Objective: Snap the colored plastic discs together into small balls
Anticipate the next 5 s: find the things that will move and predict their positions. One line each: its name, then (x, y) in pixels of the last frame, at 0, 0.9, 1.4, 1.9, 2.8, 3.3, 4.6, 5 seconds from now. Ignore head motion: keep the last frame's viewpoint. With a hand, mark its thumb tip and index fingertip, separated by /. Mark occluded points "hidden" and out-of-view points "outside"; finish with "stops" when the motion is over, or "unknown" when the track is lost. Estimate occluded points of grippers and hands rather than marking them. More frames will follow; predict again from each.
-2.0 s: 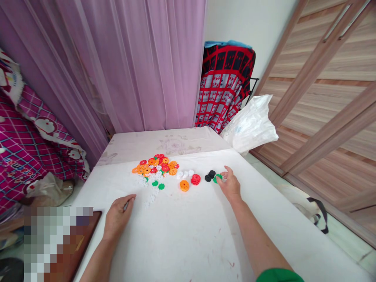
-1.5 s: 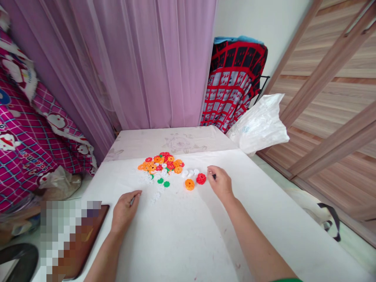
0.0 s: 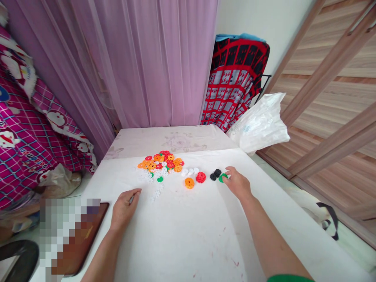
green plastic disc: (160, 179) (160, 179) (160, 179) (159, 180) (225, 176) (222, 178) (220, 178) hidden
green plastic disc: (167, 168) (167, 168) (167, 168) (167, 168) (167, 168) (167, 168) (164, 173) (223, 172)
right hand: (225, 177)/(225, 170) (224, 179)/(223, 172) (170, 181)/(168, 180) (160, 181)/(163, 174) (226, 177)/(228, 171) (223, 173)/(222, 170) (166, 173)/(165, 177) (222, 170)/(223, 172)

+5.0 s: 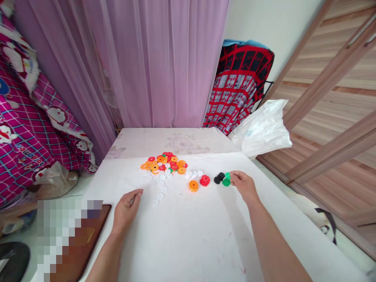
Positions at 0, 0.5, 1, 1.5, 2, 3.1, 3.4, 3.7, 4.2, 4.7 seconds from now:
white plastic disc: hidden hidden hidden (165, 189) (172, 187) stops
left hand: (139, 194)/(142, 192) (140, 194)/(142, 192) (145, 197)/(145, 192) (154, 204)/(155, 197) (155, 203)/(156, 196) (163, 199)/(160, 194) (162, 197)/(160, 194) (162, 196)/(161, 192) (173, 187)/(171, 183) (156, 197)/(153, 191)
right hand: (227, 174)/(227, 175) (231, 177)/(230, 178) (203, 193)/(199, 194) (167, 194)/(167, 187) (175, 192)/(176, 183) (181, 205)/(177, 204) (182, 202)/(177, 201) stops

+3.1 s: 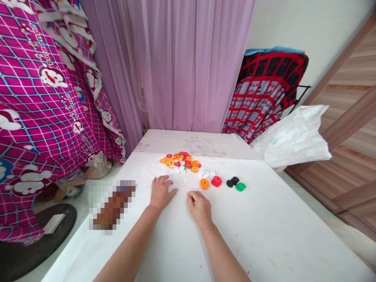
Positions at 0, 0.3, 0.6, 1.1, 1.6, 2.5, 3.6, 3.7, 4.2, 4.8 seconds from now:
white plastic disc: hidden hidden hidden hidden hidden hidden (175, 200) (176, 200) (186, 178) (186, 179)
left hand: (175, 189)/(173, 185) (175, 188)/(174, 185) (175, 187)/(174, 184) (185, 182)/(184, 178) (169, 187)/(168, 181) (170, 191)/(170, 188) (162, 187)/(163, 181) stops
right hand: (191, 197)/(187, 196) (192, 195)/(188, 194) (193, 193)/(189, 192) (192, 194)/(188, 193) (192, 195)/(188, 194) (192, 195)/(188, 195) (176, 203)/(176, 199) (176, 203)/(176, 198) (186, 180)/(189, 178) (182, 187)/(180, 187)

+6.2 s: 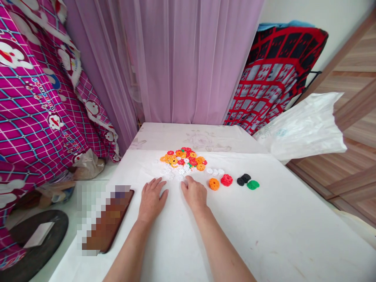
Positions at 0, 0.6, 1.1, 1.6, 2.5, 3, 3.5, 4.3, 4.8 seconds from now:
white plastic disc: (183, 179) (186, 184) (194, 178) (193, 179) hidden hidden hidden hidden hidden
white plastic disc: hidden hidden hidden hidden (178, 184) (177, 184) (180, 185) (194, 178) (191, 180)
left hand: (165, 191)/(166, 183) (165, 191)/(166, 183) (165, 191)/(165, 183) (163, 190)/(165, 183) (159, 188)/(162, 183) (160, 188)/(163, 183) (161, 189)/(163, 183) (161, 189)/(163, 183) (158, 187)/(162, 182)
right hand: (185, 182)/(188, 178) (186, 186)/(189, 184) (194, 180)/(197, 178) (191, 181)/(192, 178) (180, 187)/(180, 183) (178, 188)/(179, 184) (180, 188)/(181, 183) (194, 179)/(196, 177) (189, 182)/(189, 180)

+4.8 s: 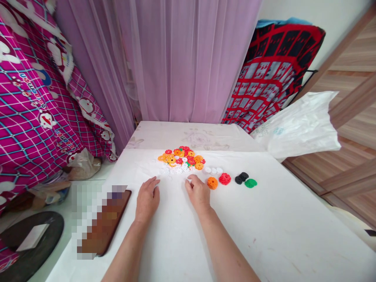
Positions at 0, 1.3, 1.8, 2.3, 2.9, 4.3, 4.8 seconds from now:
left hand: (156, 187)/(160, 182) (156, 187)/(160, 183) (156, 187)/(159, 183) (156, 187)/(159, 182) (158, 188)/(161, 185) (201, 197)/(202, 189) (198, 191)/(202, 186)
right hand: (188, 181)/(188, 179) (194, 179)/(197, 179) (196, 184)/(196, 182) (196, 185)/(195, 181) (195, 204)/(191, 205) (222, 189)/(217, 183) (222, 189)/(218, 184)

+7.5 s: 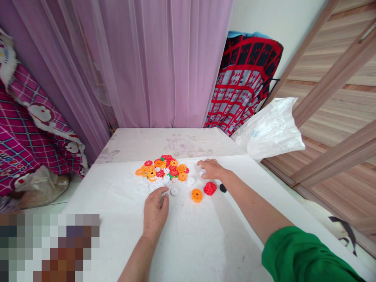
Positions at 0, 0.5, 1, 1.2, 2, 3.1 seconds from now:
stack of white discs: (191, 181) (190, 181) (196, 176) (197, 175) hidden (198, 174)
right hand: (204, 177)/(197, 167) (191, 186)/(186, 174) (197, 179)/(192, 170) (198, 178)/(193, 169) (202, 186)/(196, 185) (205, 174)/(201, 169)

